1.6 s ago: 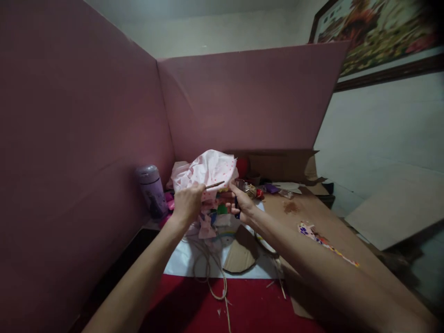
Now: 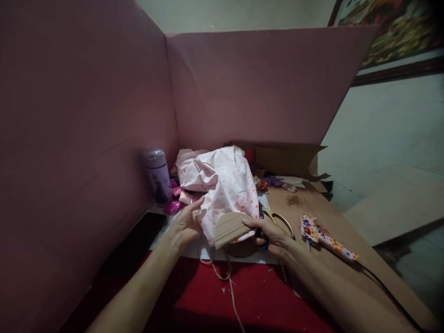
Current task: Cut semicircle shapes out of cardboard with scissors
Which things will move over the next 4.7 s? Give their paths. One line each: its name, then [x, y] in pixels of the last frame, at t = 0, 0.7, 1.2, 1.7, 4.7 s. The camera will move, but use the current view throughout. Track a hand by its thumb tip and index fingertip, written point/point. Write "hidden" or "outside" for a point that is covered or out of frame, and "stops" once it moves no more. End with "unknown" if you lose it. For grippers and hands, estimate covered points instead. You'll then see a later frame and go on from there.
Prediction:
cardboard semicircle: [232, 228] [235, 224] [234, 218] [229, 220] [192, 256]
pink patterned fabric: [221, 183] [219, 187] [220, 188] [216, 188] [210, 202]
left hand: [208, 203]/[211, 204] [185, 214]/[185, 214] [192, 213]/[201, 212] [202, 227]/[224, 223] [192, 244]/[186, 232]
right hand: [244, 222]/[247, 225] [249, 220]/[251, 224] [247, 217]/[249, 218] [244, 219]/[244, 221] [210, 180]/[210, 176]

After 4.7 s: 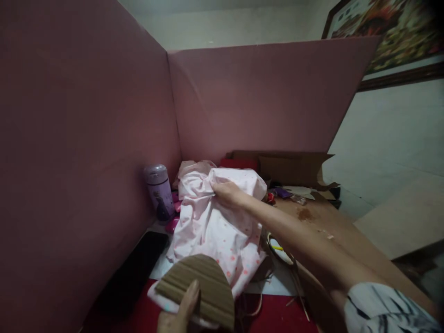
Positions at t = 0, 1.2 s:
cardboard semicircle: [198, 289] [233, 204]
pink patterned fabric: [215, 220] [251, 187]
left hand: [198, 274]/[190, 256] [227, 200]/[233, 194]
right hand: [214, 194]/[215, 189] [237, 221]/[239, 228]

